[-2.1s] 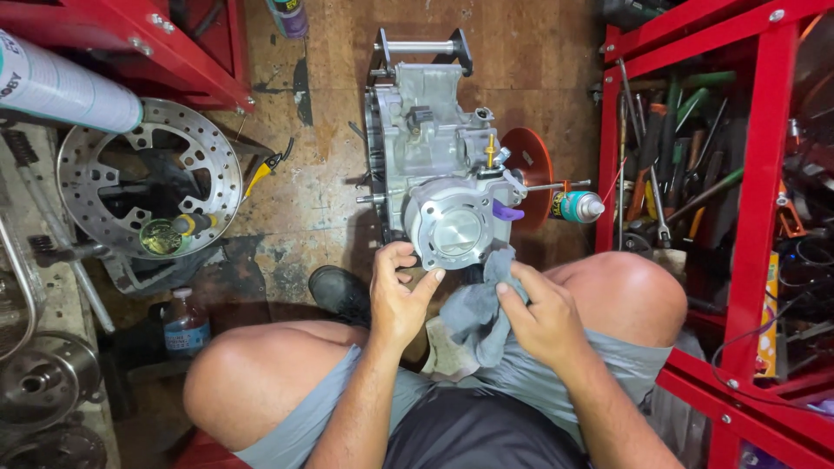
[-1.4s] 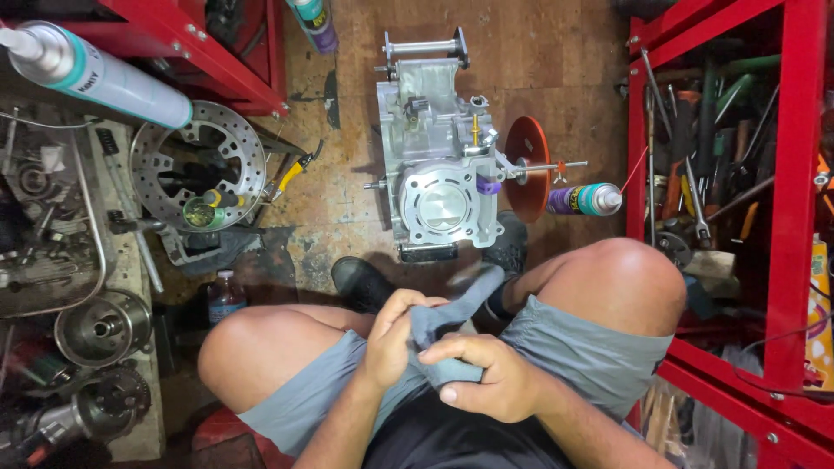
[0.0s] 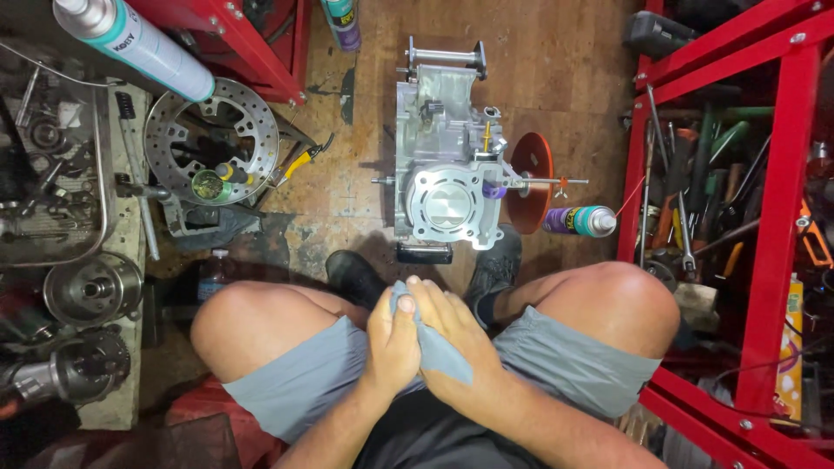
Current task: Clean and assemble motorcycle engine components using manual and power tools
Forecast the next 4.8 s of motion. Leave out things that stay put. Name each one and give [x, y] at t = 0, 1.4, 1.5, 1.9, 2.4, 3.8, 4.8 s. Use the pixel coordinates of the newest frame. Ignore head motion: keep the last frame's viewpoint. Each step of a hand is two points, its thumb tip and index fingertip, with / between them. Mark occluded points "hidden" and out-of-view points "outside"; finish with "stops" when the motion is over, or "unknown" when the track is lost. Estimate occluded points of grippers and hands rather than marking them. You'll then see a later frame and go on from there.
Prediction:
blue-grey wiping rag: [433, 341] [405, 353] [387, 338] [417, 349] [429, 360] [421, 294] hidden
left hand: [405, 300]/[419, 306] [396, 303]/[408, 328] [383, 303]/[402, 300] [409, 297]/[416, 318] [442, 343]/[425, 349] [410, 312]/[432, 292] unknown
right hand: [411, 343]/[407, 296] [422, 399]/[393, 332] [420, 376]/[394, 349] [403, 350]/[398, 312] [422, 337]/[435, 338] [425, 292]/[438, 239] [573, 145]/[579, 118]

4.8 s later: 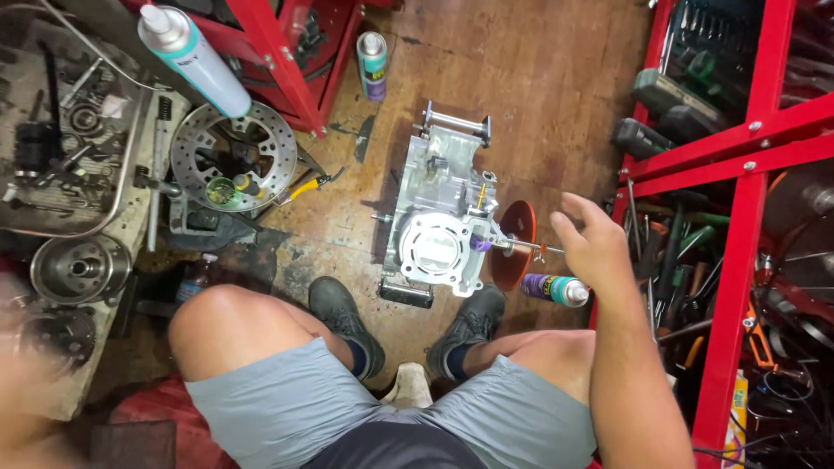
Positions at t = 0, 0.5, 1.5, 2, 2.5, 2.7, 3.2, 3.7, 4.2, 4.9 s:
silver engine crankcase with cylinder and orange wheel: [440, 211] [441, 213] [441, 216] [425, 236] [453, 233] [454, 226] [428, 218] [426, 209] [425, 215] [431, 221]
right hand: [555, 219]/[563, 197] [540, 197]/[545, 180] [478, 143]/[486, 151] [513, 219]/[518, 233] [531, 265]/[529, 275] [521, 277]/[516, 288] [444, 302]/[444, 327] [500, 227]/[490, 241] [430, 110]/[417, 131] [413, 151]/[423, 159]

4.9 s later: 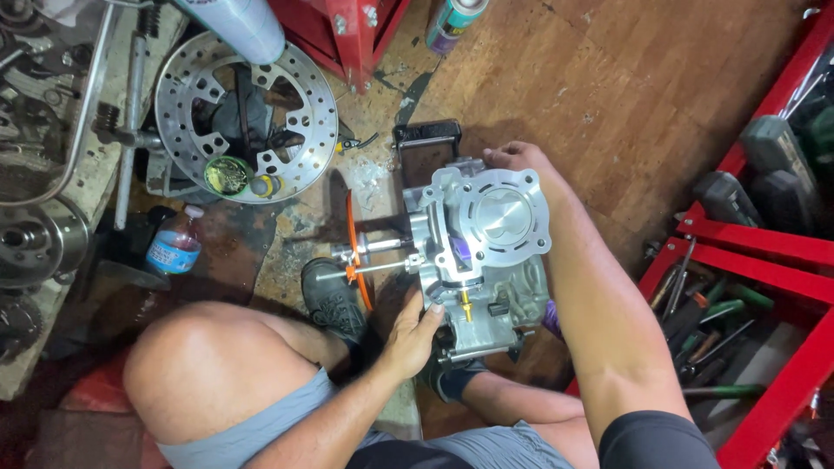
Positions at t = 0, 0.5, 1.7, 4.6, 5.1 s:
silver engine crankcase with cylinder and orange wheel: [482, 258] [526, 269] [494, 253] [471, 260] [471, 260]
left hand: [446, 306]/[441, 281] [456, 339]/[458, 327] [451, 301]/[452, 284] [534, 454]/[482, 420] [682, 387]/[597, 397]
right hand: [480, 154]/[486, 163] [561, 171]/[562, 174] [536, 153]/[561, 157] unknown

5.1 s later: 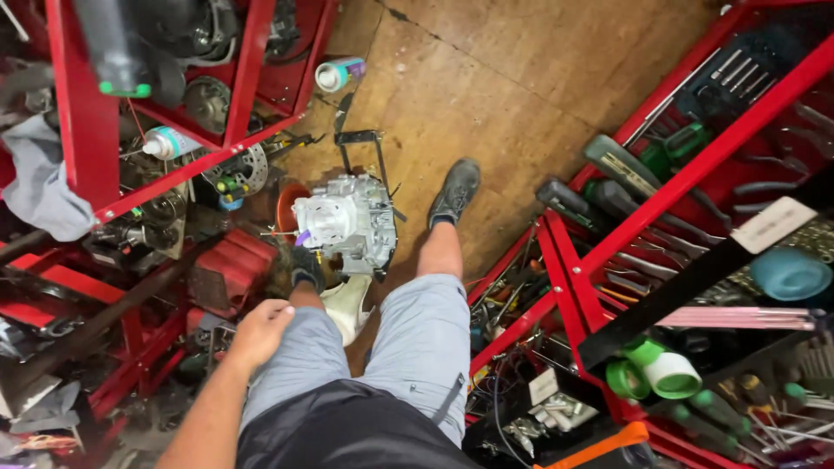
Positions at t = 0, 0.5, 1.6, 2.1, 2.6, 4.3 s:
silver engine crankcase with cylinder and orange wheel: [347, 224] [347, 224] [337, 236] [341, 233] [327, 260] [304, 316]
left hand: [294, 306]/[289, 304] [278, 297]/[283, 289] [295, 202]/[307, 198] [280, 239]/[283, 248] [324, 329]/[331, 313] unknown

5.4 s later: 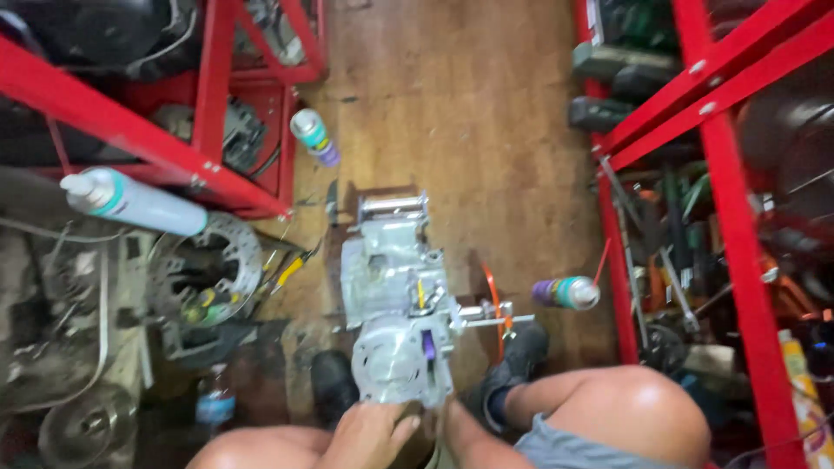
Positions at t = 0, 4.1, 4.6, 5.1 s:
silver engine crankcase with cylinder and orange wheel: [395, 306] [304, 231] hidden hidden
grey shop cloth: hidden outside [171, 185] [322, 335]
left hand: [414, 421]/[407, 410] [333, 316]/[364, 332] outside unknown

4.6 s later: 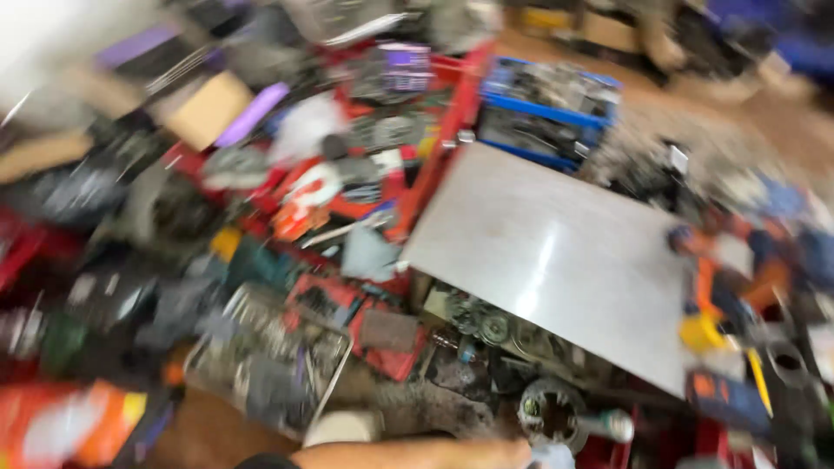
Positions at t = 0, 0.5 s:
left hand: [531, 447]/[528, 452] outside

